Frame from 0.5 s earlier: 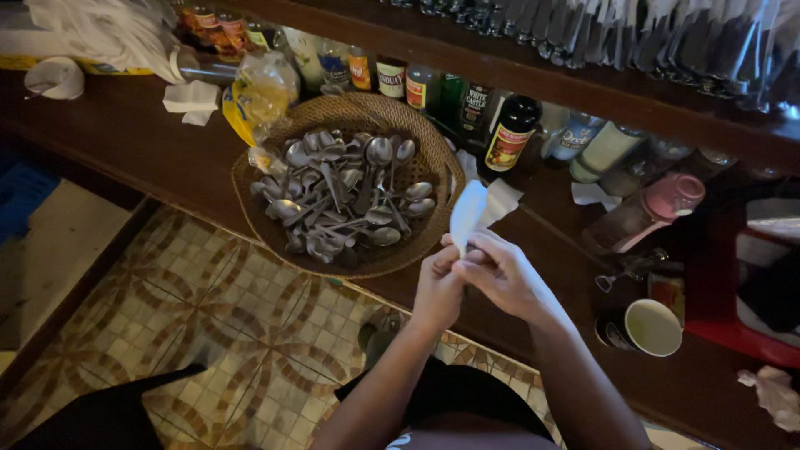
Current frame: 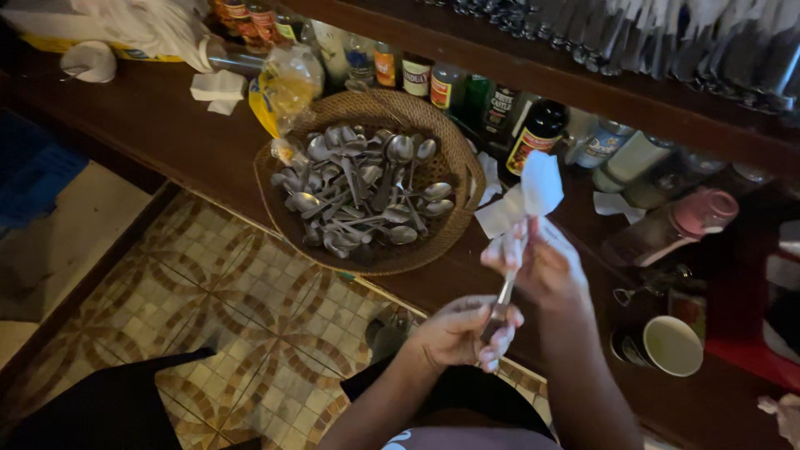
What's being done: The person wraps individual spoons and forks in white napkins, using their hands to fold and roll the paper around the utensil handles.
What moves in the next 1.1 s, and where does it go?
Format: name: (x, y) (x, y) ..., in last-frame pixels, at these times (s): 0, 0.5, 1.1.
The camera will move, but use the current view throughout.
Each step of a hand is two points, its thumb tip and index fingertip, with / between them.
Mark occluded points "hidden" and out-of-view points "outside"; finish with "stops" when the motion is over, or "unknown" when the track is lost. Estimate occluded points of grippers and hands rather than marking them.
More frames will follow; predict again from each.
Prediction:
utensil wrapped in white napkin: (525, 231) (466, 210) (503, 204)
left hand: (482, 306)/(518, 318) (462, 286)/(459, 274) (478, 296)/(470, 292)
right hand: (539, 223)/(517, 232) (456, 225)/(448, 238) (496, 218)/(481, 232)

